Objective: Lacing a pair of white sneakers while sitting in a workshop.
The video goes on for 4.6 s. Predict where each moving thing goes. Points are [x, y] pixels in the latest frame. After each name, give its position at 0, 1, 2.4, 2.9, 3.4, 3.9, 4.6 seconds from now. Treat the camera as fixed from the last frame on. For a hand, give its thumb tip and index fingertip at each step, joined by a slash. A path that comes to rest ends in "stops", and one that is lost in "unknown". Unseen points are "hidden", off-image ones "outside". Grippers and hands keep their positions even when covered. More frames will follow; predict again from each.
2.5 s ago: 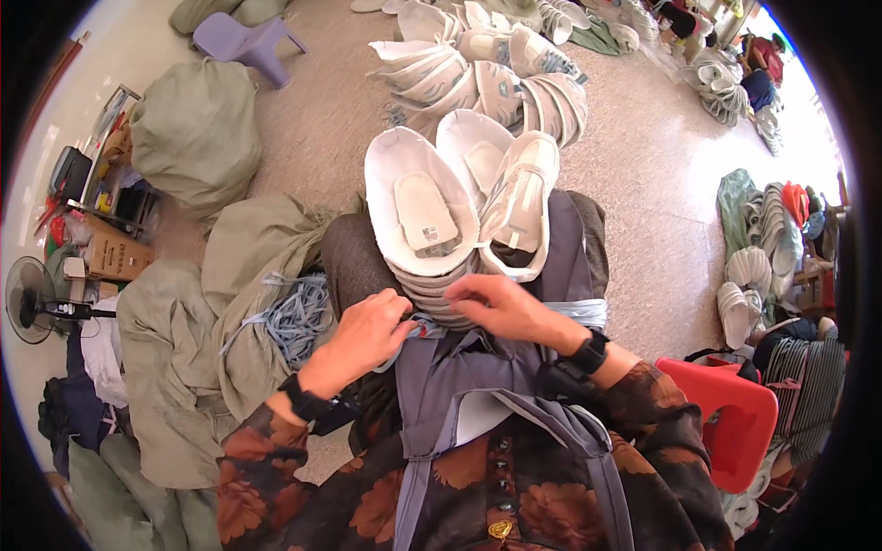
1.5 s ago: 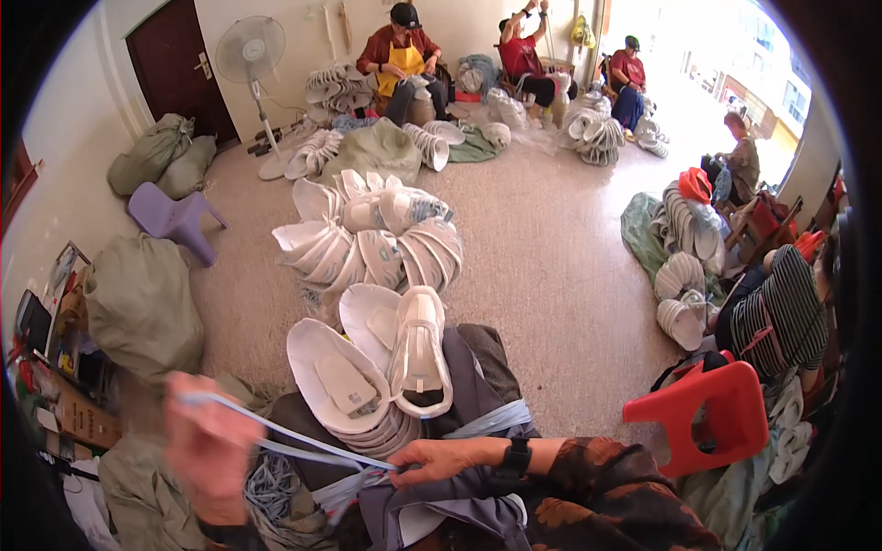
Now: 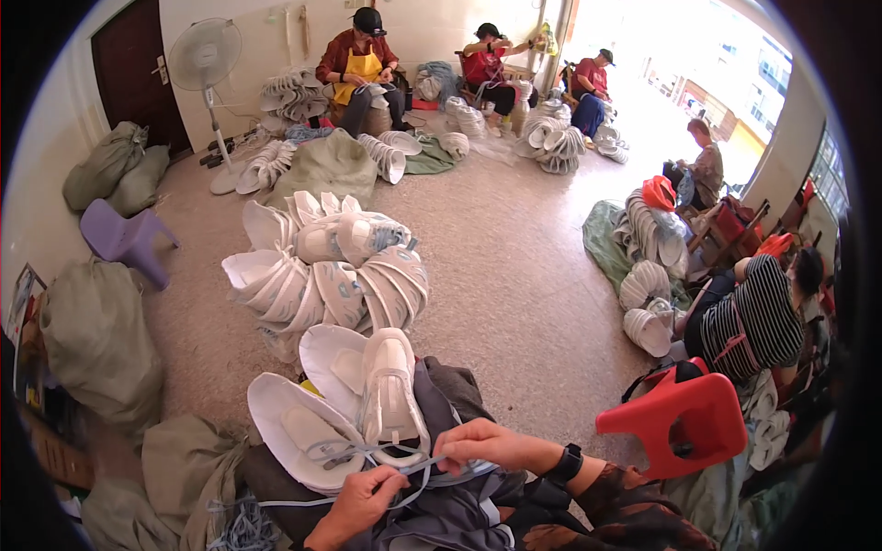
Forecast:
light blue shoelace: [402, 466] [351, 448] [346, 453] [342, 452] stops
left hand: [400, 478]/[403, 484] [386, 448]/[358, 426] [421, 412]/[415, 396] [423, 411]/[420, 399] [429, 412]/[424, 396] [422, 406]/[427, 394] [411, 396]/[418, 394]
right hand: [444, 446]/[455, 464] [440, 435]/[443, 422] [445, 396]/[451, 404] [435, 398]/[429, 396] [433, 389]/[432, 388] [433, 387]/[434, 384] [420, 401]/[430, 397]

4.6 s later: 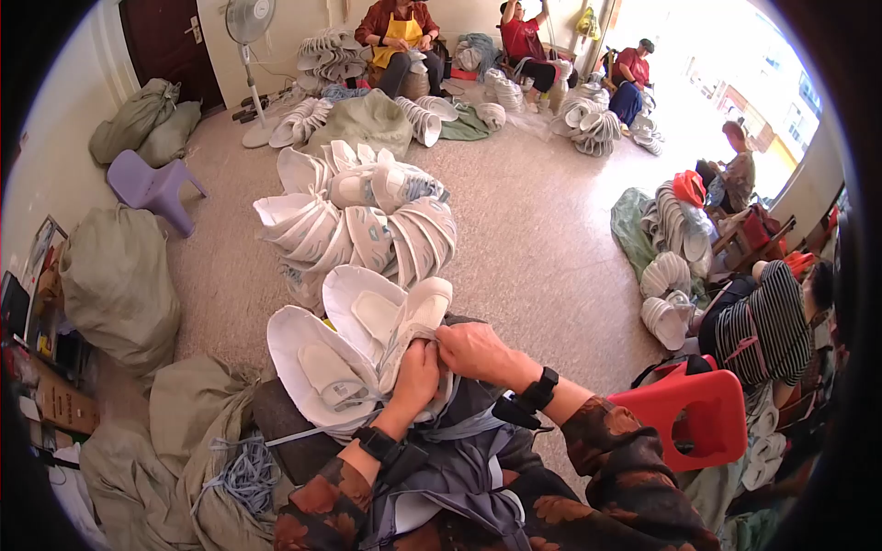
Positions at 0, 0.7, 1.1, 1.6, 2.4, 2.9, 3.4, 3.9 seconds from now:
light blue shoelace: [353, 395] [392, 383] [475, 322] [439, 353] [454, 381] [444, 363] [448, 340] [447, 337]
left hand: [431, 341]/[438, 341] [369, 413]/[364, 407] [385, 450]/[379, 448] [446, 396]/[453, 384] [437, 383]/[441, 380] [432, 371]/[433, 364] [426, 369]/[427, 357] [411, 349]/[409, 319]
right hand: [439, 346]/[450, 344] [446, 332]/[448, 324] [644, 260]/[638, 240] [473, 381]/[454, 372] [476, 377]/[467, 375] [458, 373]/[451, 362] [462, 352]/[457, 348] [453, 350]/[451, 348]

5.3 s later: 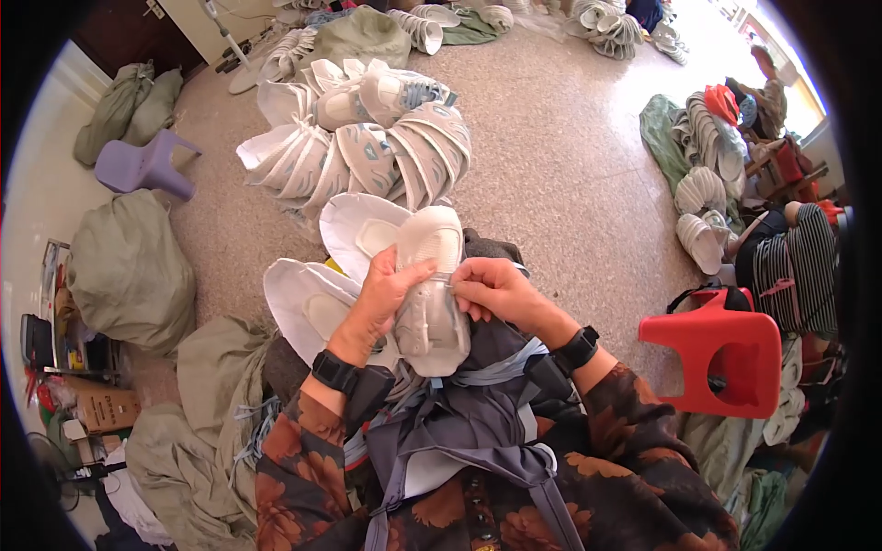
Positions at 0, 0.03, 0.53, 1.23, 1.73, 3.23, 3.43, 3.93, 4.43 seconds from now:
light blue shoelace: [444, 280] [445, 279] [448, 280] [447, 281] [446, 279] [410, 271] [402, 292] [484, 251] [465, 280]
left hand: [432, 262]/[436, 242] [433, 261]/[437, 243] [435, 261]/[439, 242] [436, 265]/[441, 245] [441, 257]/[440, 239] [402, 284]/[400, 277] [345, 308]/[358, 320] [369, 307]/[376, 302] [361, 323]/[366, 314]
right hand: [456, 286]/[455, 293] [457, 286]/[454, 294] [458, 292]/[460, 302] [451, 293]/[455, 301] [454, 291]/[455, 294] [393, 236]/[393, 224] [441, 288]/[438, 266] [615, 181]/[605, 159] unknown

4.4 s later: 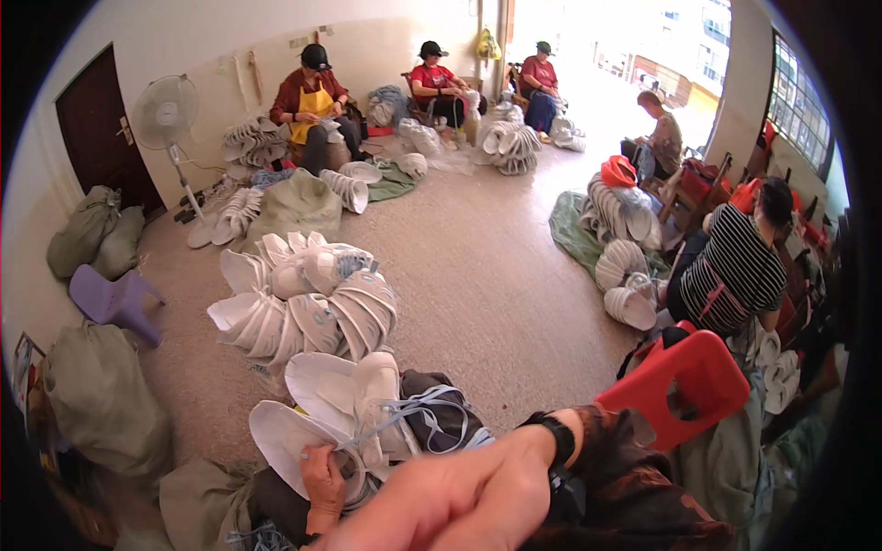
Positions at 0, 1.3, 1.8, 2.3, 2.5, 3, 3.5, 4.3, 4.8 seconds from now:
light blue shoelace: [407, 410] [439, 396] [388, 431] stops
right hand: outside [351, 437]/[335, 455] [407, 383]/[405, 381] stops

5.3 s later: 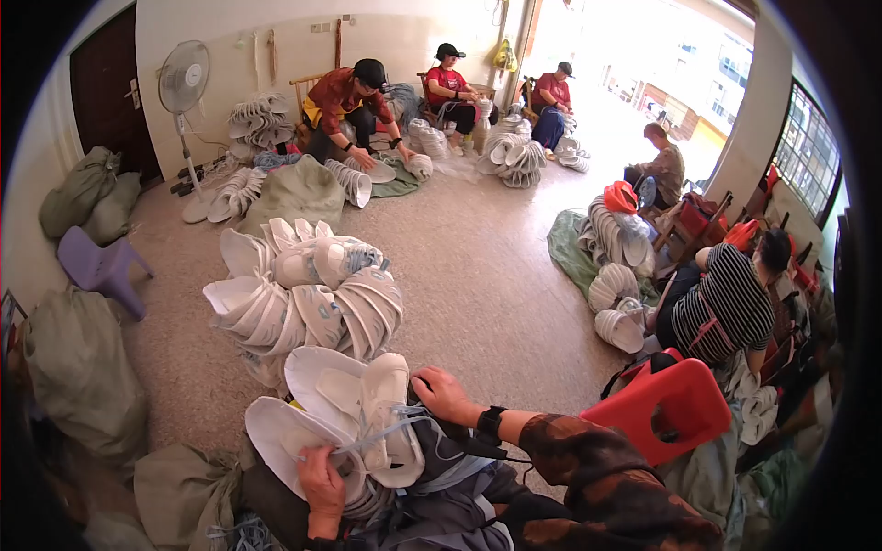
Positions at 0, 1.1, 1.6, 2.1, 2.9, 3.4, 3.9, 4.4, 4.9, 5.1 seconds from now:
light blue shoelace: [390, 426] [391, 425] [395, 431] [407, 429] [443, 389] [410, 401] stops
left hand: [327, 460]/[332, 449] [324, 458]/[329, 447] [346, 456]/[352, 439] [365, 445]/[371, 432] [339, 409]/[339, 405] [378, 404]/[377, 403] [374, 399]/[375, 399] [374, 400]/[372, 400] [379, 420]/[371, 392] [371, 409]/[363, 382]
right hand: [417, 380]/[414, 379] [415, 381]/[413, 379] [411, 372]/[411, 359] [443, 428]/[446, 446] [569, 329]/[570, 343] [440, 418]/[430, 414] [378, 457]/[389, 459] [379, 455]/[388, 456] [399, 432]/[394, 418] [400, 434]/[387, 413]

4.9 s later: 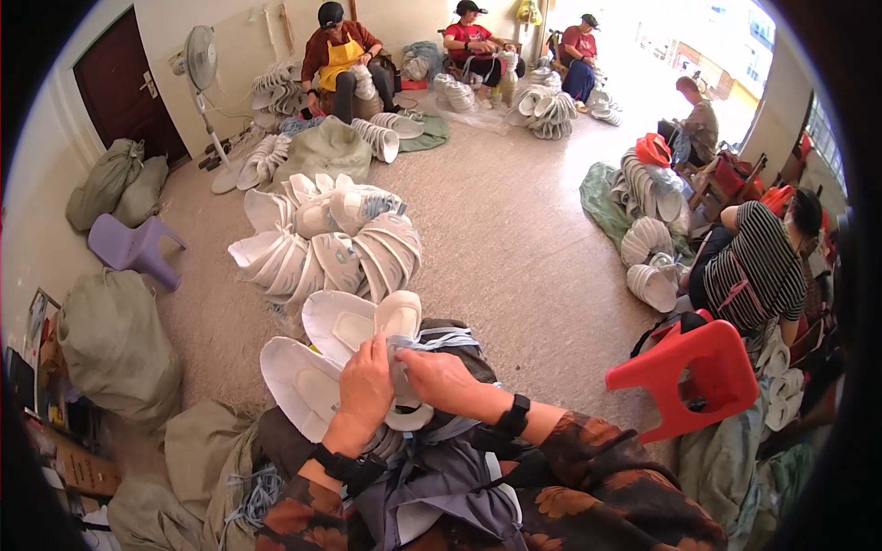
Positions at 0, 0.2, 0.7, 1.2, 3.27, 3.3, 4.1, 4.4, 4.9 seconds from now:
light blue shoelace: [430, 340] [428, 337] [433, 337] [435, 337] [406, 352] [405, 351] [423, 337] stops
left hand: [390, 361]/[382, 333] [385, 352]/[377, 323] [382, 348]/[378, 339] [379, 346]/[380, 333] [381, 347]/[378, 341] [381, 347]/[377, 340] [413, 372]/[410, 359] [419, 395]/[417, 392] [419, 363]/[410, 356]
right hand: [410, 373]/[405, 359] [412, 377]/[399, 355] [413, 374]/[398, 352] [409, 368]/[399, 354] [422, 437]/[432, 433] [429, 441]/[438, 436] [472, 310]/[459, 326] [471, 317]/[456, 330] [472, 331]/[457, 343]

